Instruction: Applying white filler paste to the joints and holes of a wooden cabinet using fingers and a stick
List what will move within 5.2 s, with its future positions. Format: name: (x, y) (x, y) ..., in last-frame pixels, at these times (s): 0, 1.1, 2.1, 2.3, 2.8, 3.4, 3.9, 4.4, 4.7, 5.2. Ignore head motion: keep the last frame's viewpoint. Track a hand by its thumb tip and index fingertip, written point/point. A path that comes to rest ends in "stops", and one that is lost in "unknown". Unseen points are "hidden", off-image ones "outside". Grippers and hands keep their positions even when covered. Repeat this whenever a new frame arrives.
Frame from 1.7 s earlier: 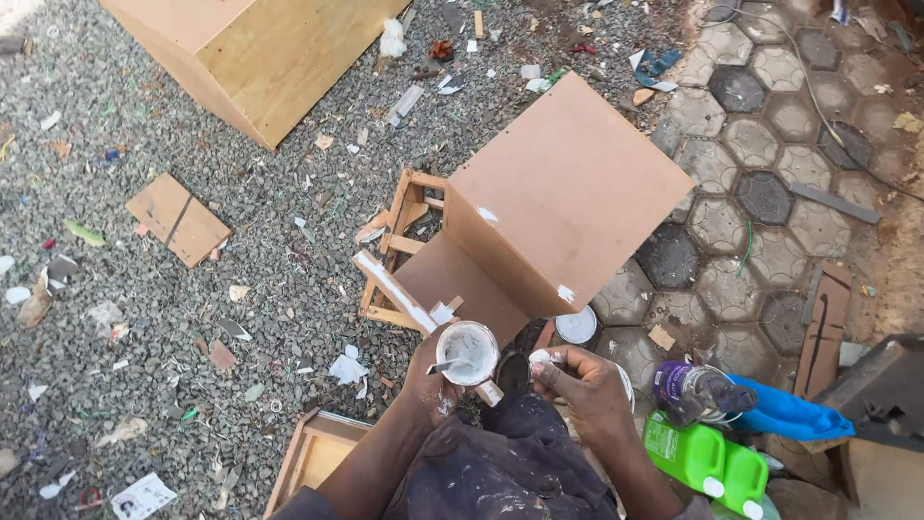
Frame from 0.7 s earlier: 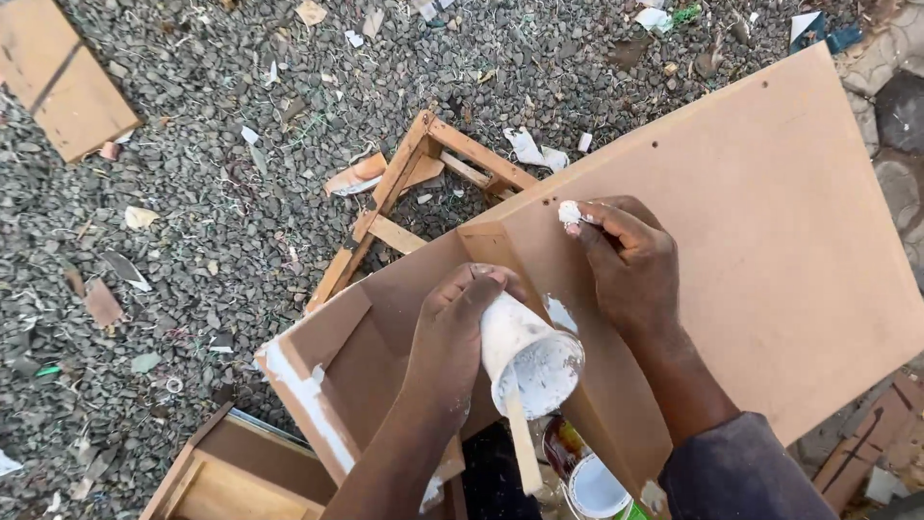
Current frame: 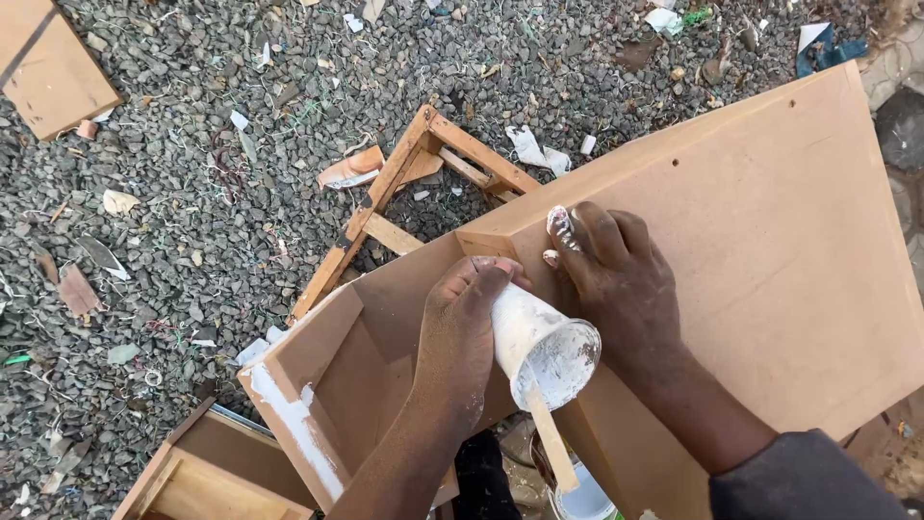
white plastic cup of filler with stirring stick: (543, 350) (567, 351) (563, 364) (554, 367) (540, 364) (673, 387) (699, 305) (699, 284) (704, 277) (713, 275)
small filler-coated scraper: (559, 221) (566, 218) (609, 180) (607, 172) (562, 171) (713, 177) (693, 161) (689, 173) (733, 188) hidden
left hand: (509, 266)/(521, 272) (528, 270)/(518, 251) (524, 280)/(525, 270) (513, 286)/(515, 278) (500, 281)/(503, 271) (645, 282)/(654, 301) (669, 224)/(664, 244) (677, 214)/(653, 235) (695, 211)/(654, 232) (667, 214)/(675, 237)
right hand: (548, 247)/(552, 224) (569, 237)/(568, 225) (571, 195)/(606, 200) (581, 179)/(599, 187) (562, 177)/(549, 202) (706, 189)/(708, 184) (692, 178)/(689, 165) (704, 220)/(702, 193) (727, 214)/(725, 195) (808, 300)/(782, 268)

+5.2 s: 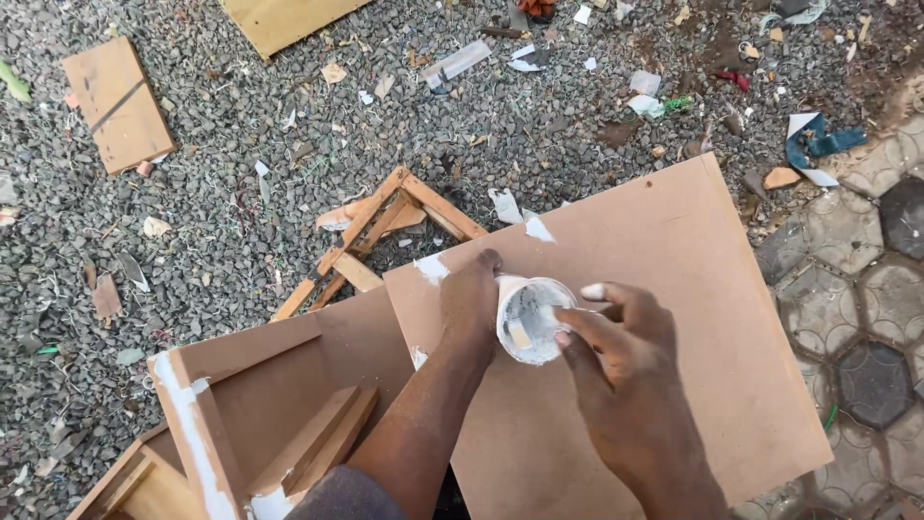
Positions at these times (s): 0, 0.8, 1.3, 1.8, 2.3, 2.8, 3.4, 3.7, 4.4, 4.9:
white plastic cup of filler with stirring stick: (534, 318) (527, 321) (587, 329) (635, 296) (661, 299) (666, 299) (663, 290) (658, 293) (657, 291) (594, 361)
small filler-coated scraper: hidden hidden (668, 267) (670, 197) (660, 184) (668, 188) (654, 190) (660, 213) (685, 236) (680, 384)
left hand: (496, 262)/(504, 282) (504, 261)/(507, 296) (580, 277)/(574, 256) (620, 242)/(606, 234) (638, 220)/(606, 241) (640, 222)/(610, 244) (647, 214)/(611, 238) (645, 217)/(606, 238) (642, 216)/(608, 237) (600, 284)/(593, 286)
right hand: (564, 338)/(554, 311) (536, 329)/(541, 333) (679, 260)/(672, 269) (662, 206)/(662, 209) (653, 195)/(662, 182) (662, 200)/(673, 175) (643, 220)/(648, 202) (647, 226)/(653, 222) (676, 247)/(681, 233) (670, 392)/(676, 382)

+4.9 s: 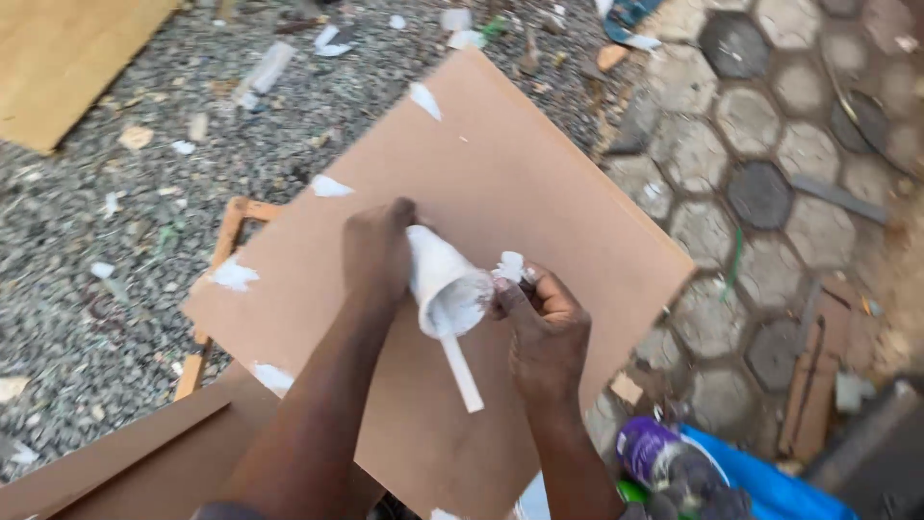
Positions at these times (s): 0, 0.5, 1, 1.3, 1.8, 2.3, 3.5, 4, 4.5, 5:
white plastic cup of filler with stirring stick: (448, 289) (484, 437) outside outside outside outside (555, 402) (560, 397) (627, 451) (592, 487)
small filler-coated scraper: (510, 267) (562, 451) outside outside outside (718, 473) hidden hidden hidden hidden
round white paint can lid: hidden hidden (532, 387) (532, 387) (532, 387) (532, 387) (532, 387) (542, 383) (551, 457) (559, 492)
left hand: (411, 212)/(414, 218) (491, 423)/(493, 409) outside outside outside (678, 442)/(670, 438) (510, 394)/(500, 391) (511, 383)/(505, 377) (552, 499)/(551, 505) (555, 506)/(555, 516)
right hand: (504, 280)/(507, 268) (565, 469)/(557, 444) outside outside outside (714, 485)/(714, 472) (555, 408)/(557, 403) (560, 405)/(565, 401) (624, 459)/(633, 461) (595, 497)/(598, 491)

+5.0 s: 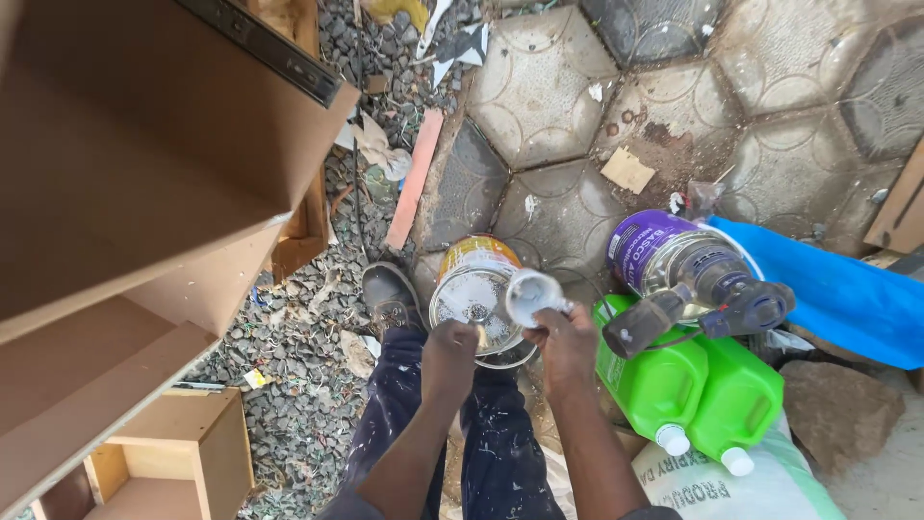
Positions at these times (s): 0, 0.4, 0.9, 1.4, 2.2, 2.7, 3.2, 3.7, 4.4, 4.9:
white plastic cup of filler with stirring stick: (534, 299) (507, 343) hidden hidden hidden hidden hidden hidden hidden hidden
round white paint can lid: (475, 308) (430, 325) hidden hidden hidden hidden hidden hidden hidden hidden
left hand: (473, 327)/(477, 339) (500, 360)/(513, 286) unknown
right hand: (537, 312)/(544, 304) (529, 348)/(535, 335) outside unknown

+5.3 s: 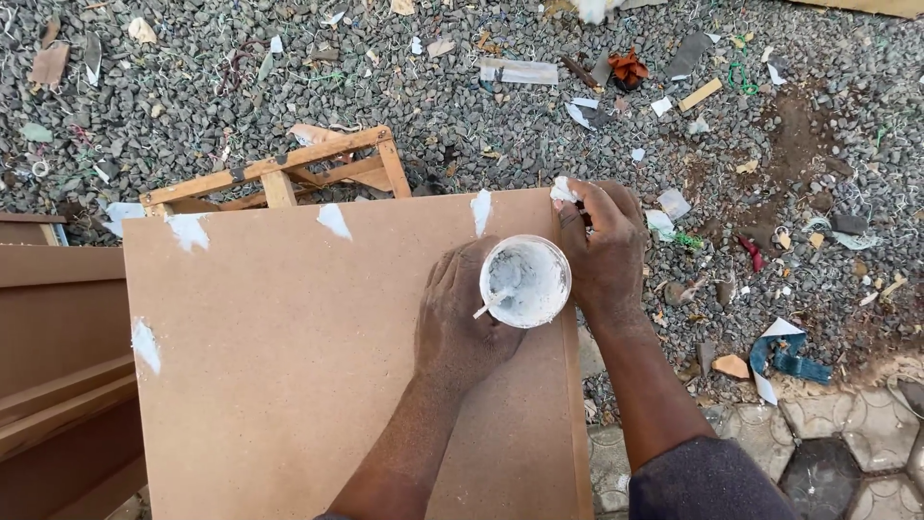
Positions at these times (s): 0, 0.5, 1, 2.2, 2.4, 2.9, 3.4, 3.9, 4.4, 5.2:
white plastic cup of filler with stirring stick: (524, 282) (526, 279) (526, 277) (518, 278) (519, 275) (521, 277) (521, 299) (525, 353) (519, 352) (520, 388)
small filler-coated scraper: (563, 191) (556, 201) (575, 264) (566, 259) (565, 285) (581, 346) (568, 321) (577, 331) (574, 411) (565, 353)
left hand: (537, 302)/(503, 246) (533, 298)/(501, 244) (535, 293)/(509, 243) (540, 293)/(502, 244) (543, 291)/(502, 246) (540, 294)/(502, 247) (540, 323)/(502, 274) (545, 371)/(501, 319) (543, 365)/(502, 322) (548, 398)/(502, 357)
right hand: (563, 198)/(571, 179) (550, 228)/(549, 202) (564, 287)/(561, 281) (574, 286)/(563, 274) (569, 309)/(564, 304) (583, 353)/(583, 343) (568, 321)/(576, 308) (570, 355)/(563, 344) (579, 433)/(566, 424) (561, 352)/(566, 342)

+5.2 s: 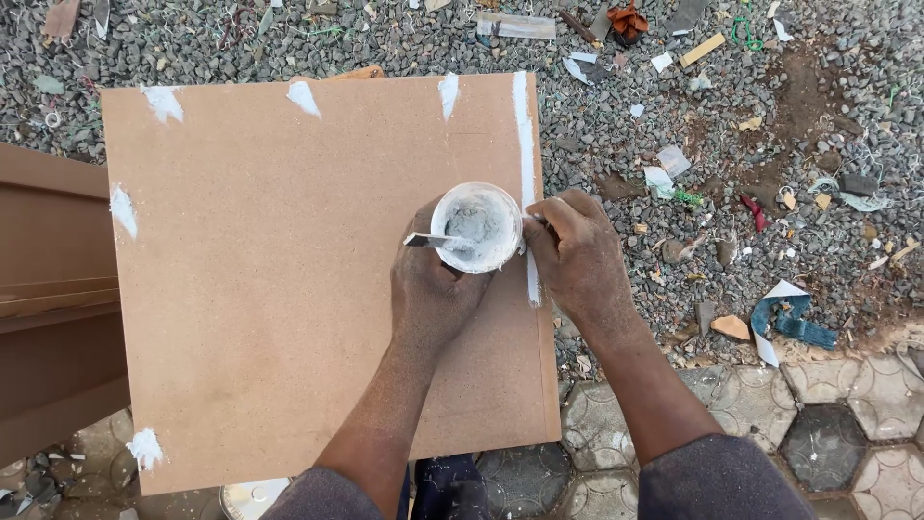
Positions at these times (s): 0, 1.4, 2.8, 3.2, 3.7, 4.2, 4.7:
white plastic cup of filler with stirring stick: (476, 227) (492, 312) (503, 354) (503, 355) (523, 389) (524, 409) (504, 396)
small filler-coated scraper: (530, 217) (554, 312) (563, 405) (558, 431) (574, 457) (560, 456) (554, 485)
left hand: (502, 232)/(460, 199) (505, 324)/(468, 277) (518, 364)/(480, 316) (519, 369)/(482, 323) (539, 405)/(512, 356) (544, 426)/(518, 378) (533, 428)/(509, 375)
right hand: (525, 214)/(532, 207) (557, 333)/(545, 323) (558, 418)/(555, 402) (555, 449)/(544, 432) (559, 463)/(553, 461) (561, 462)/(557, 453) (552, 493)/(549, 481)

